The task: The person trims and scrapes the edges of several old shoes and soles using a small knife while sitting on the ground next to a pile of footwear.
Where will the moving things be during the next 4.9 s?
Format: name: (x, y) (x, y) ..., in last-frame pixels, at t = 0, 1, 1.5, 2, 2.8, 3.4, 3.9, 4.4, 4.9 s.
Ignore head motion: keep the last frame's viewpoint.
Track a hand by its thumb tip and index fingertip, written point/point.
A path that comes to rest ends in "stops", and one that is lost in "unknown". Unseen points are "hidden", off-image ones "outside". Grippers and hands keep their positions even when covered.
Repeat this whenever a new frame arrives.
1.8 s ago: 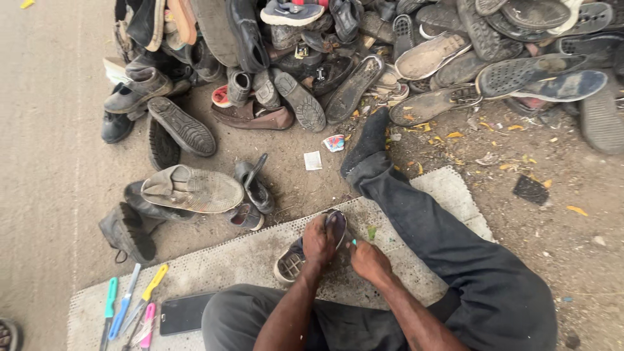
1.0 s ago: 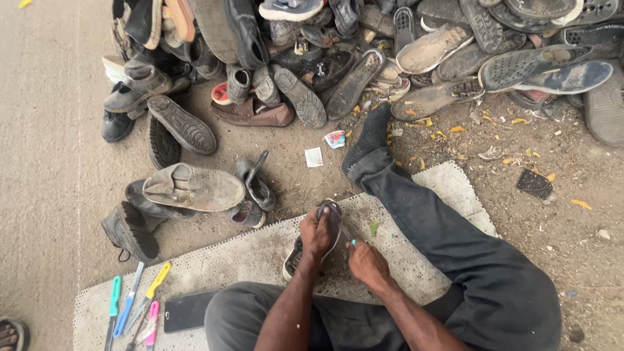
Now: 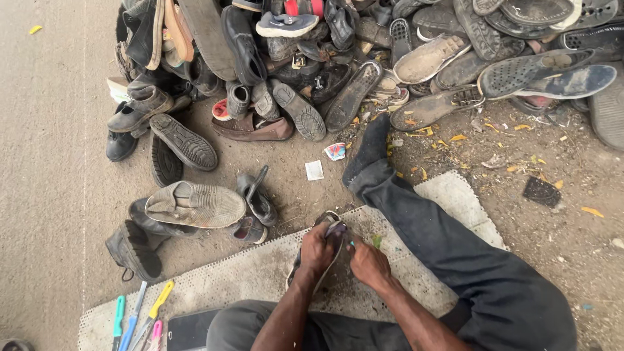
teal-handled knife: (351, 243) (355, 277) (351, 266) (353, 263) (348, 272) (352, 261) (348, 271) (369, 313) (372, 272)
white-edged shoe sole: (314, 253) (318, 261) (327, 265) (330, 265) (324, 266) (333, 266) (330, 265) (334, 263) (327, 255)
dark purple shoe upper: (335, 232) (330, 232) (334, 236) (319, 227) (327, 230) (340, 233) (335, 230) (330, 225) (245, 207)
left hand: (336, 232)/(334, 229) (329, 222)/(327, 220) (330, 225)/(331, 226) (315, 216)/(313, 218) (317, 225)/(314, 220) (330, 227)/(326, 221) (328, 222)/(323, 221) (320, 214)/(317, 216) (242, 215)/(240, 212)
right hand: (350, 247)/(355, 243) (355, 281)/(358, 288) (350, 267)/(351, 269) (351, 267)/(357, 268) (348, 280)/(354, 281) (345, 265)/(350, 270) (353, 282)/(358, 280) (370, 317)/(378, 314) (368, 279)/(374, 286)

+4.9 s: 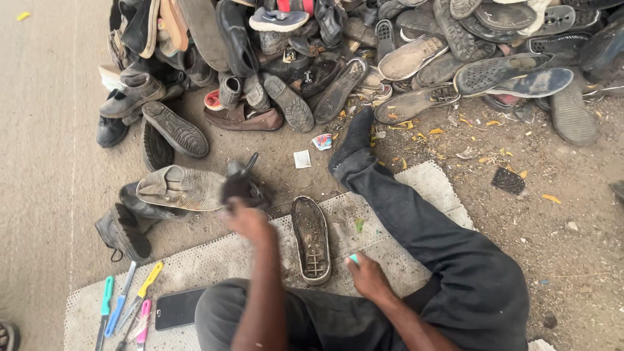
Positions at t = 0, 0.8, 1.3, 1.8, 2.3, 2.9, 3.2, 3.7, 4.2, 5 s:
teal-handled knife: (352, 255) (357, 246) (379, 234) (325, 159) (282, 223) (362, 270) (338, 244) (335, 240) (326, 235) (332, 249)
white-edged shoe sole: (311, 240) (306, 236) (333, 265) hidden hidden hidden hidden hidden hidden hidden
small black strapped shoe (upper): (253, 187) (253, 187) (253, 187) (253, 187) (278, 195) (305, 214) (314, 218) (315, 214) (319, 216) (327, 226)
left hand: (235, 195)/(232, 194) (316, 265)/(293, 236) (294, 248)/(287, 230) (262, 211)/(255, 211) (254, 215)/(261, 216) (317, 237)/(306, 224) (311, 240)/(311, 228) (315, 244)/(307, 221) (319, 239)/(315, 235) (319, 243)/(317, 242)
right hand: (348, 262)/(354, 268) (347, 251)/(353, 252) (368, 231)/(368, 237) (315, 165)/(319, 158) (288, 233)/(289, 227) (361, 272)/(363, 273) (341, 254)/(344, 251) (341, 250)/(342, 244) (330, 239)/(336, 243) (335, 256)/(340, 256)

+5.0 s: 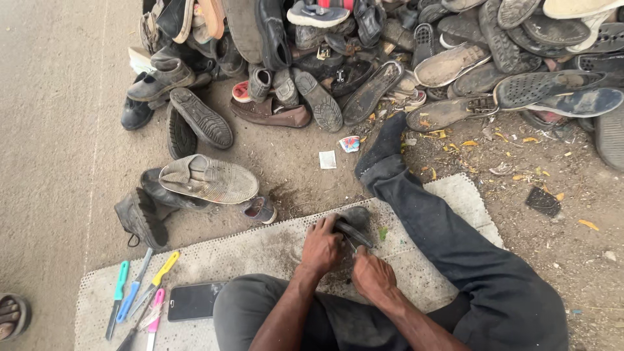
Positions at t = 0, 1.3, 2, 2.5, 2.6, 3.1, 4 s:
small black strapped shoe (upper): (352, 226) (350, 225) (352, 225) (344, 211) (345, 209) (342, 210) (333, 213)
left hand: (343, 243)/(340, 241) (341, 238)/(340, 233) (339, 231)/(337, 226) (345, 234)/(338, 231) (345, 230)/(342, 228) (345, 222)/(338, 221) (336, 234)/(323, 230)
right hand: (358, 258)/(362, 258) (348, 255)/(347, 268) (344, 261)/(341, 269) (352, 252)/(357, 264) (351, 250)/(356, 264) (343, 261)/(347, 273) (340, 254)/(345, 264)

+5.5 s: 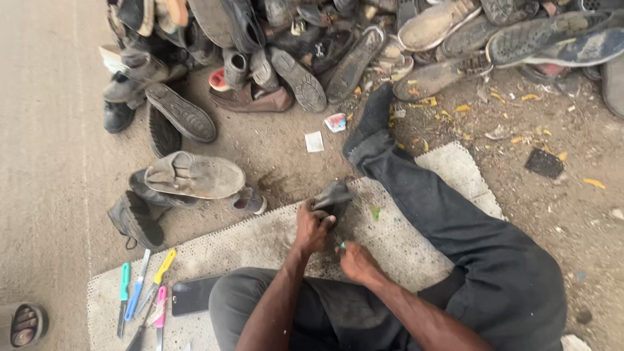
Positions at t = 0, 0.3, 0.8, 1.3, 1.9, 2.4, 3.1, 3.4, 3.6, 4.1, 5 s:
teal-handled knife: (342, 245) (340, 252) (339, 244) (343, 244) (347, 234) (344, 242) (345, 249) (356, 239) (363, 229) (344, 213) (356, 233)
small black strapped shoe (upper): (332, 203) (331, 204) (331, 201) (326, 201) (323, 198) (323, 197) (321, 196) (317, 197) (312, 202) (309, 206) (330, 210)
left hand: (332, 218)/(327, 215) (329, 215)/(324, 214) (329, 212)/(323, 212) (334, 217)/(327, 215) (342, 214)/(341, 216) (343, 212)/(342, 210) (338, 196)/(337, 195) (345, 193)/(343, 201) (347, 217)/(342, 215) (339, 204)/(334, 196) (344, 216)/(337, 207)
right hand: (337, 248)/(342, 256) (340, 262)/(342, 272) (337, 251)/(342, 264) (340, 248)/(344, 258) (345, 238)/(348, 252) (342, 249)/(347, 263) (340, 253)/(337, 262) (354, 246)/(354, 255) (360, 236)/(362, 246) (342, 219)/(344, 231) (353, 236)/(359, 243)

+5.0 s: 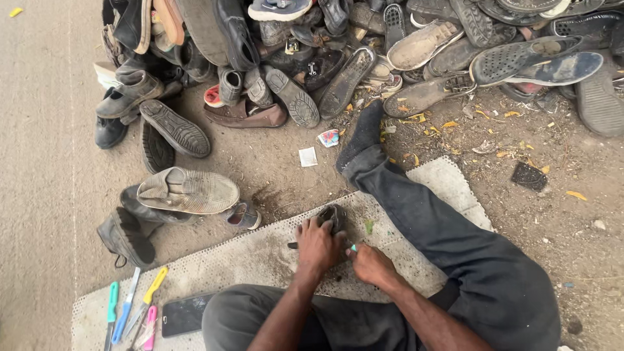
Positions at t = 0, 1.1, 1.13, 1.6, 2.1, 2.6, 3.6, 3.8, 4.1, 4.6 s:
teal-handled knife: (352, 247) (344, 248) (346, 257) (347, 254) (341, 273) (346, 277) (352, 250) (357, 270) (353, 242) (355, 237)
small black strapped shoe (upper): (327, 224) (322, 219) (322, 219) (325, 217) (323, 210) (316, 213) (308, 221) (306, 218) (307, 233) (310, 235)
left hand: (340, 230)/(333, 221) (327, 221)/(324, 222) (326, 220)/(323, 221) (339, 224)/(327, 221) (339, 218)/(330, 223) (335, 210)/(327, 216) (343, 223)/(336, 221) (343, 220)/(336, 219) (332, 207)/(321, 211) (336, 224)/(330, 215)
right hand: (349, 250)/(355, 257) (339, 254)/(344, 262) (340, 258)/(344, 266) (348, 258)/(358, 270) (338, 277)/(346, 292) (342, 281)/(346, 295) (349, 258)/(359, 269) (355, 278)/(362, 289) (347, 247)/(355, 254) (351, 242)/(361, 250)

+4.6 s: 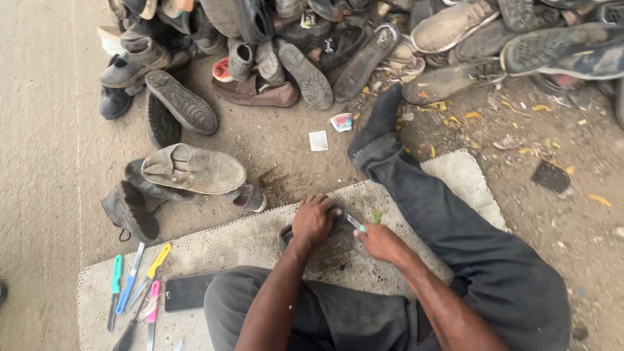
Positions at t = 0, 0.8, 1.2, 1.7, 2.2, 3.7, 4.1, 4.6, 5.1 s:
teal-handled knife: (359, 226) (359, 251) (350, 247) (352, 232) (345, 252) (358, 224) (356, 227) (356, 250) (352, 251)
small black strapped shoe (upper): (314, 222) (314, 224) (312, 222) (317, 224) (322, 225) (292, 218) (312, 180) (318, 218) hidden
left hand: (341, 212)/(335, 203) (339, 209)/(334, 207) (323, 198)/(321, 199) (332, 206)/(322, 191) (334, 202)/(328, 192) (265, 193)/(264, 197) (282, 175)/(271, 176) (297, 223)/(290, 219) (370, 217)/(365, 203)
right hand: (355, 231)/(365, 239) (354, 254)/(360, 265) (350, 253)/(354, 262) (350, 236)/(359, 248) (343, 257)/(348, 265) (357, 232)/(361, 235) (355, 233)/(359, 230) (363, 257)/(364, 259) (367, 261)/(368, 261)

